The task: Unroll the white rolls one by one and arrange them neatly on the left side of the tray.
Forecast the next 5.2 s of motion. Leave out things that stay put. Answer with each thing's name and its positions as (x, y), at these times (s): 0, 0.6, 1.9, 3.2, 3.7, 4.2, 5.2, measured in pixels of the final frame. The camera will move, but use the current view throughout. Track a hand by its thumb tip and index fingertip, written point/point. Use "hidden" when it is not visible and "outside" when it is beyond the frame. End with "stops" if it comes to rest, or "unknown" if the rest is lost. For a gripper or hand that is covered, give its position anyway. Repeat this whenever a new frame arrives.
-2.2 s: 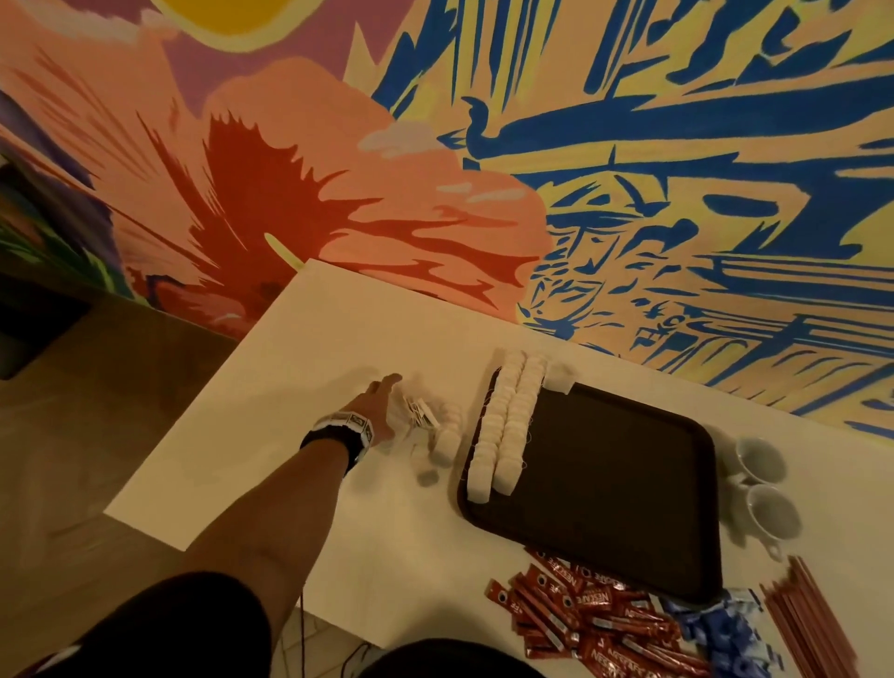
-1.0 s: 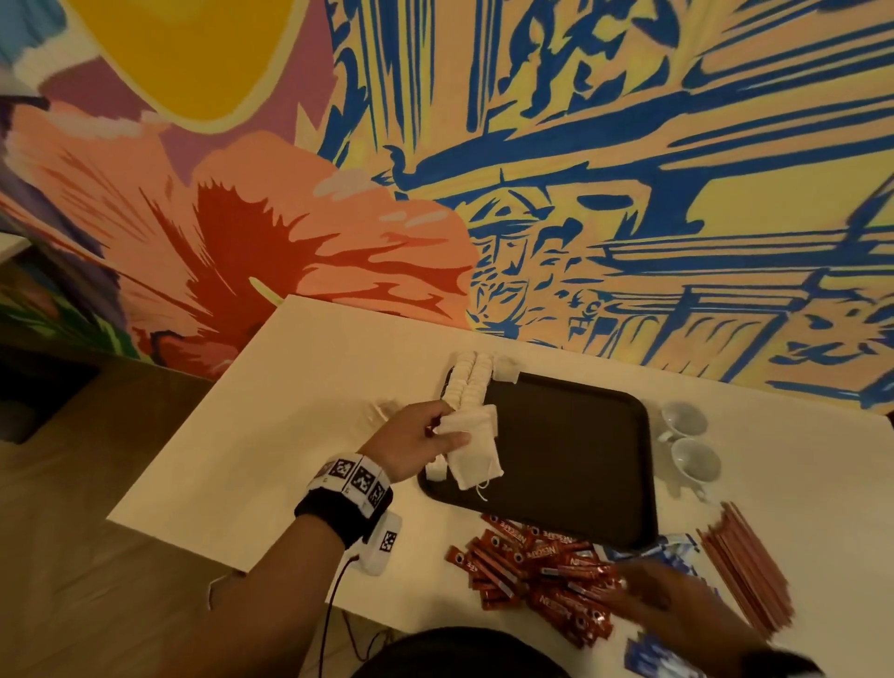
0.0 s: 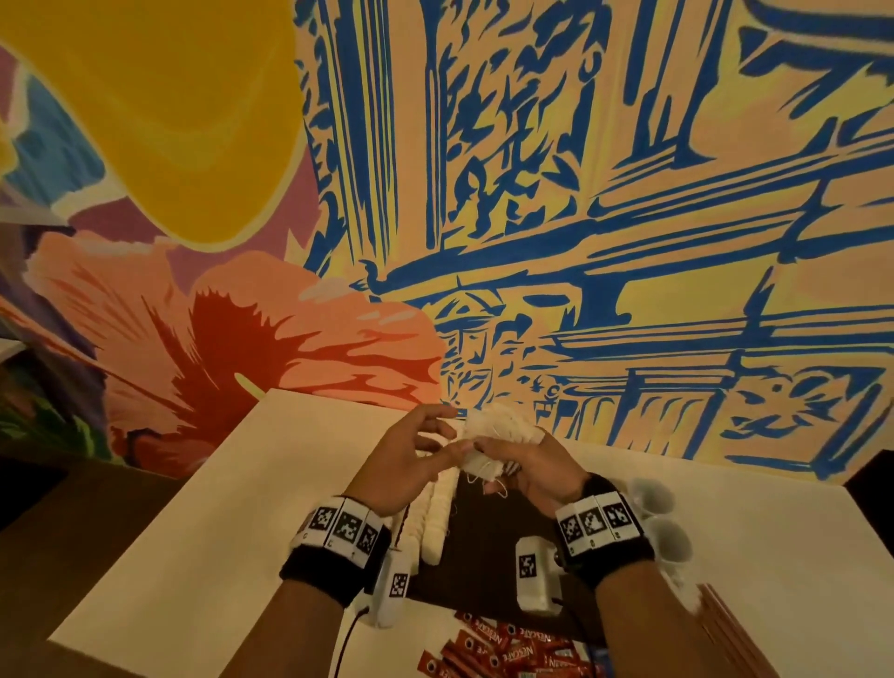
bunch of white pouches: (497, 439) (515, 398) (556, 467) (545, 480) (536, 482) (545, 469) (541, 501)
white pouch with string: hidden (437, 408) (513, 453) (483, 455) stops
left hand: (466, 440)/(458, 412) (433, 424)/(439, 416) (505, 448)/(511, 447) (479, 454)/(484, 449) (474, 444)/(479, 443) (472, 408)/(472, 403) (480, 507)/(479, 487)
right hand: (480, 442)/(472, 428) (497, 393)/(494, 393) (526, 459)/(517, 448) (533, 480)/(527, 480) (526, 484)/(520, 481) (539, 467)/(530, 463) (540, 470)/(522, 474)

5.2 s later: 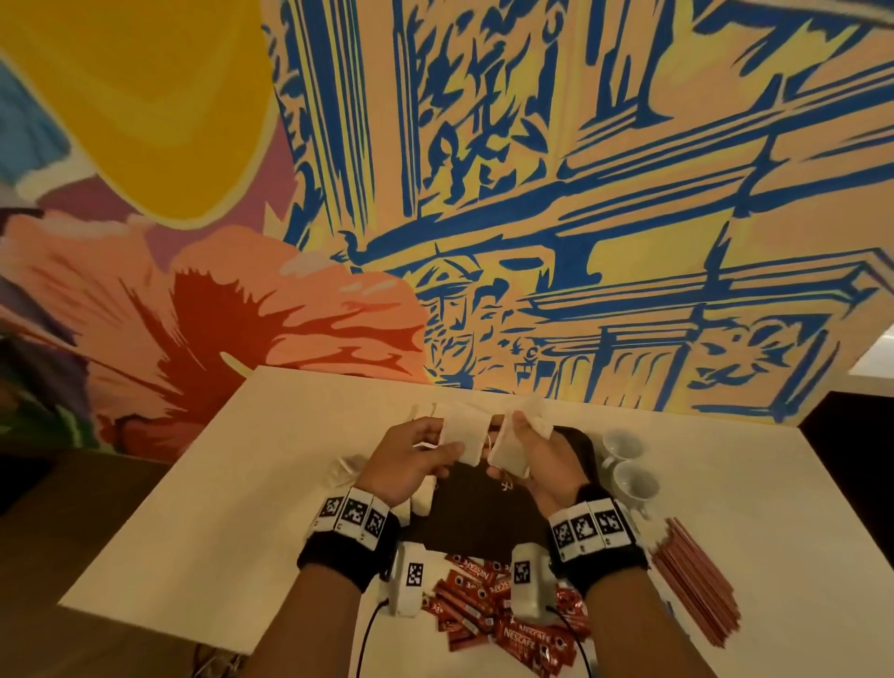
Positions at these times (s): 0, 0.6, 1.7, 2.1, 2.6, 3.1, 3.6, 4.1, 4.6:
bunch of white pouches: (517, 440) (569, 436) (510, 432) (547, 425) (524, 435) (515, 445) (514, 440) (486, 425) (477, 428)
white pouch with string: (464, 433) (420, 427) (461, 423) (437, 395) (463, 412) stops
left hand: (461, 447)/(460, 431) (420, 440)/(420, 432) (461, 421)/(461, 421) (433, 401)/(437, 399) (466, 420)/(469, 418) (466, 424)/(472, 401) (461, 406)/(468, 398) (464, 411)/(460, 403) (461, 401)/(464, 404)
right hand: (515, 412)/(500, 419) (557, 424)/(552, 412) (487, 431)/(487, 439) (542, 412)/(523, 423) (518, 423)/(503, 433) (507, 432)/(496, 446) (508, 433)/(500, 440) (483, 423)/(478, 427) (472, 427)/(469, 431)

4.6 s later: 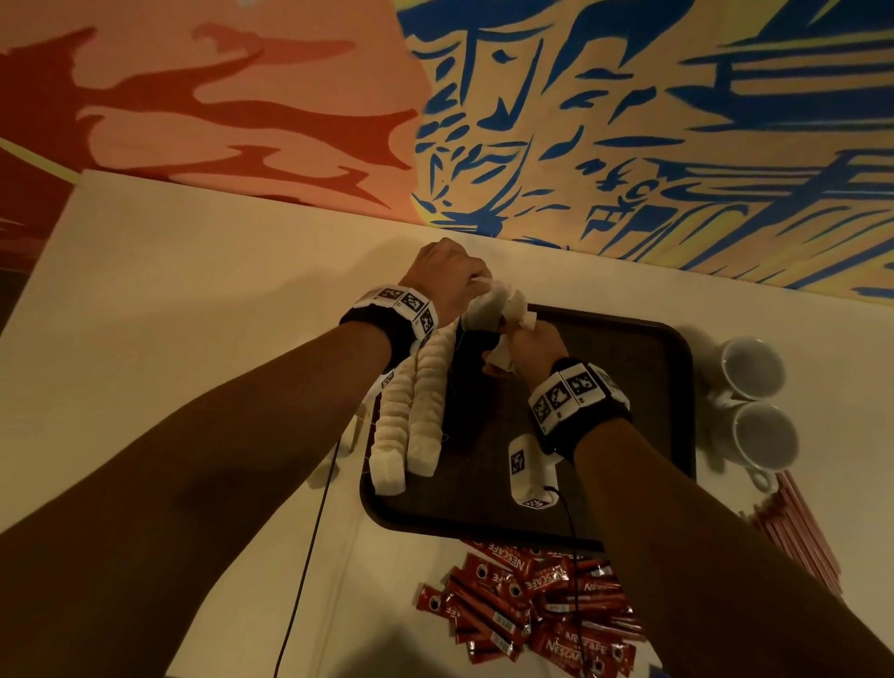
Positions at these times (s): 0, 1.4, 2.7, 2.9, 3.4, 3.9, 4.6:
bunch of white pouches: (511, 327) (748, 574) (813, 559) (700, 577) (628, 481) (635, 417) (616, 404)
white pouch with string: hidden (653, 589) (361, 634) (402, 602) (533, 485) (478, 306) (491, 314)
left hand: (485, 274)/(486, 274) (660, 613)/(652, 541) (368, 672)/(367, 591) (430, 643)/(434, 547) (535, 461)/(528, 440) (472, 299)/(476, 294) (477, 303)/(486, 291)
right hand: (504, 327)/(496, 330) (704, 560)/(669, 483) (830, 525)/(772, 495) (686, 537)/(643, 512) (558, 485)/(550, 466) (613, 414)/(593, 406) (596, 386)/(579, 393)

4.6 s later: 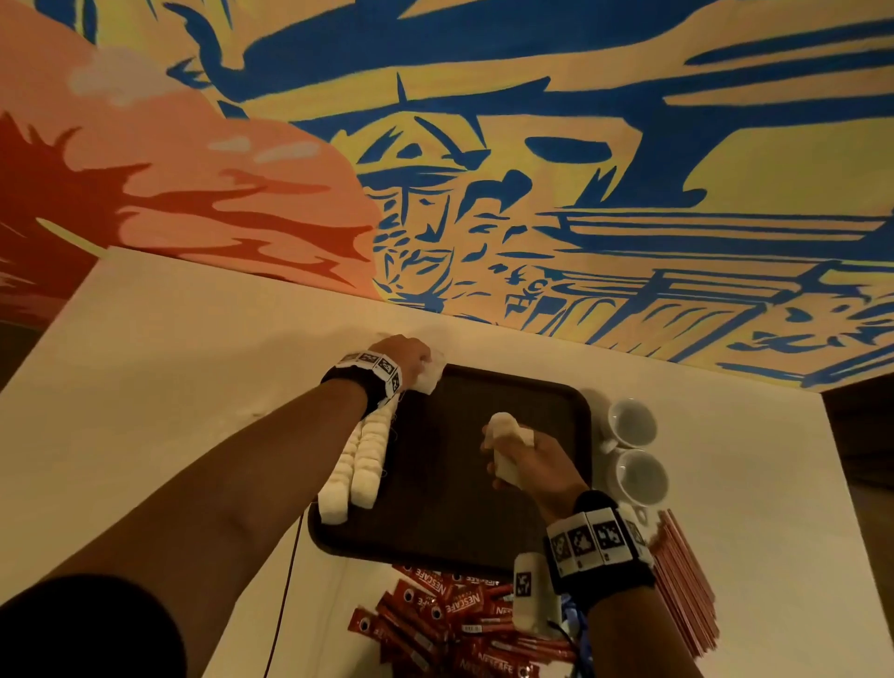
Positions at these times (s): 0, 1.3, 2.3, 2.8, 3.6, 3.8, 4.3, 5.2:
bunch of white pouches: (508, 442) (468, 484) (563, 533) (469, 521) (516, 451) (511, 453) (514, 459) (490, 452)
white pouch with string: (429, 373) (406, 430) hidden hidden hidden hidden hidden hidden
white pouch with string: hidden (427, 468) (342, 519) (398, 471) (408, 363) (421, 382) (425, 382) (414, 402)
left hand: (418, 364)/(427, 355) (423, 499)/(425, 471) (333, 551)/(346, 516) (402, 518)/(408, 483) (409, 361)/(403, 360) (412, 377)/(414, 365) (408, 378)/(423, 367) (389, 361)/(393, 354)
right hand: (493, 427)/(483, 434) (427, 480)/(424, 468) (580, 514)/(559, 499) (421, 515)/(422, 512) (503, 446)/(487, 440) (500, 448)/(483, 449) (506, 445)/(491, 448) (491, 448)/(487, 438)

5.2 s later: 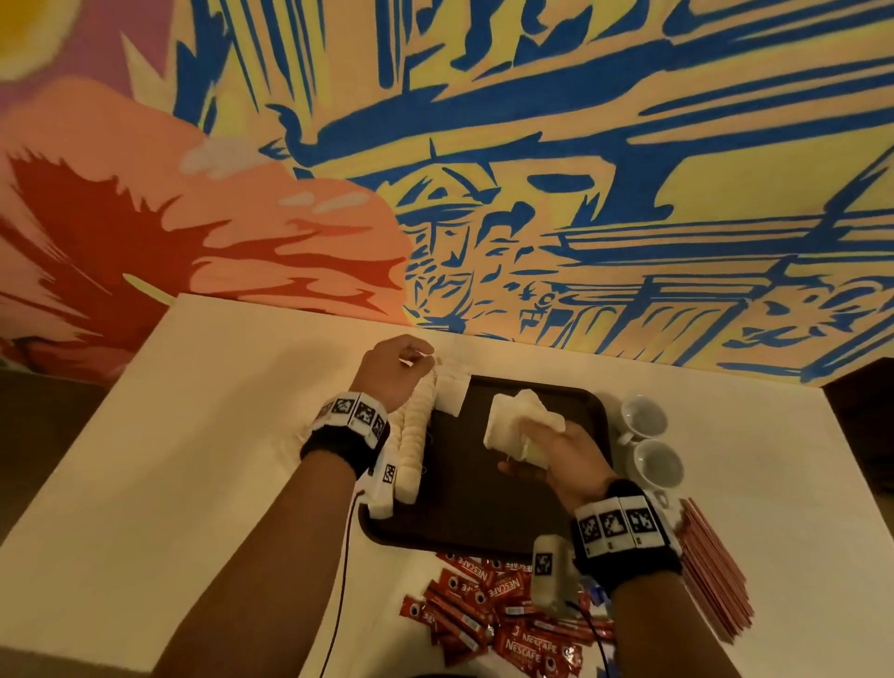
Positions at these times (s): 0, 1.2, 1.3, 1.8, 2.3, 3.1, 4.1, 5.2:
bunch of white pouches: (520, 424) (561, 480) (569, 486) (630, 499) (679, 518) (641, 524) (549, 461) (516, 442)
white pouch with string: hidden (452, 460) (465, 460) (560, 461) (594, 470) (572, 488) (463, 406) (451, 394)
left hand: (429, 358)/(431, 354) (459, 483)/(458, 452) (478, 485)/(473, 450) (548, 502)/(537, 474) (569, 507)/(560, 500) (557, 504)/(547, 502) (462, 400)/(458, 405) (442, 376)/(444, 367)
right hand: (521, 420)/(516, 413) (558, 459)/(539, 436) (558, 469)/(535, 447) (577, 480)/(572, 497) (621, 505)/(606, 507) (593, 514)/(586, 524) (531, 480)/(526, 445) (510, 430)/(497, 426)

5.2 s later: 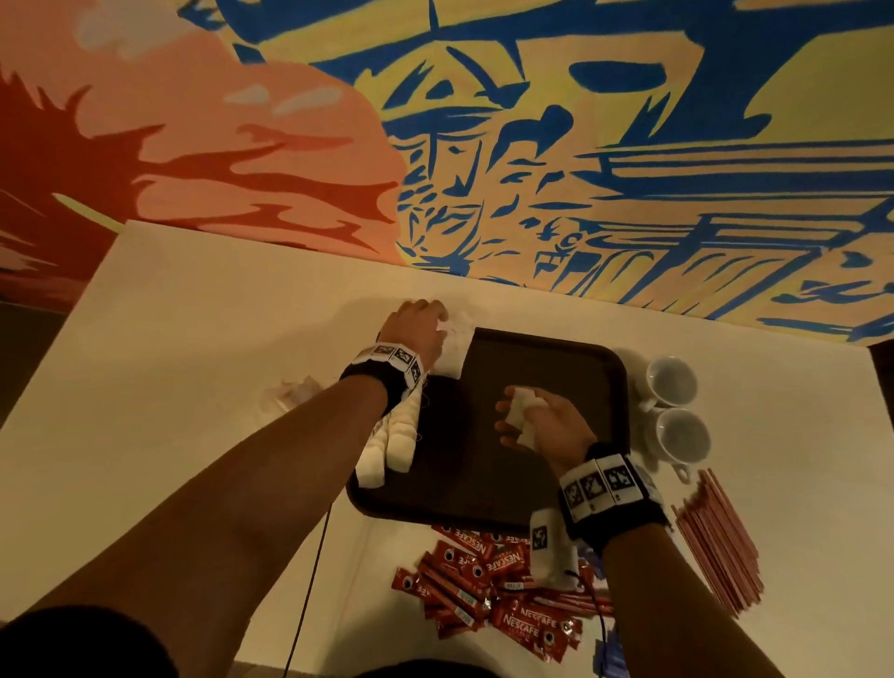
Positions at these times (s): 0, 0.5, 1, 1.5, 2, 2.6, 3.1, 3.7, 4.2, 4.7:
bunch of white pouches: (525, 414) (485, 348) (479, 344) (504, 367) (552, 433) (598, 471) (678, 495) (699, 503) (667, 563) (631, 543)
left hand: (441, 331)/(443, 320) (447, 377)/(443, 368) (450, 371)/(448, 356) (460, 354)/(465, 346) (536, 447)/(512, 421) (599, 507)/(557, 446) (634, 533)/(605, 479) (615, 522)/(590, 492) (613, 523)/(612, 517) (576, 496)/(577, 480)
right hand: (519, 400)/(504, 395) (483, 342)/(470, 333) (483, 337)/(478, 325) (502, 339)/(482, 343) (544, 392)/(518, 386) (608, 441)/(568, 425) (664, 467)/(622, 449) (708, 511)/(706, 446) (654, 508)/(637, 518) (615, 506)/(595, 502)

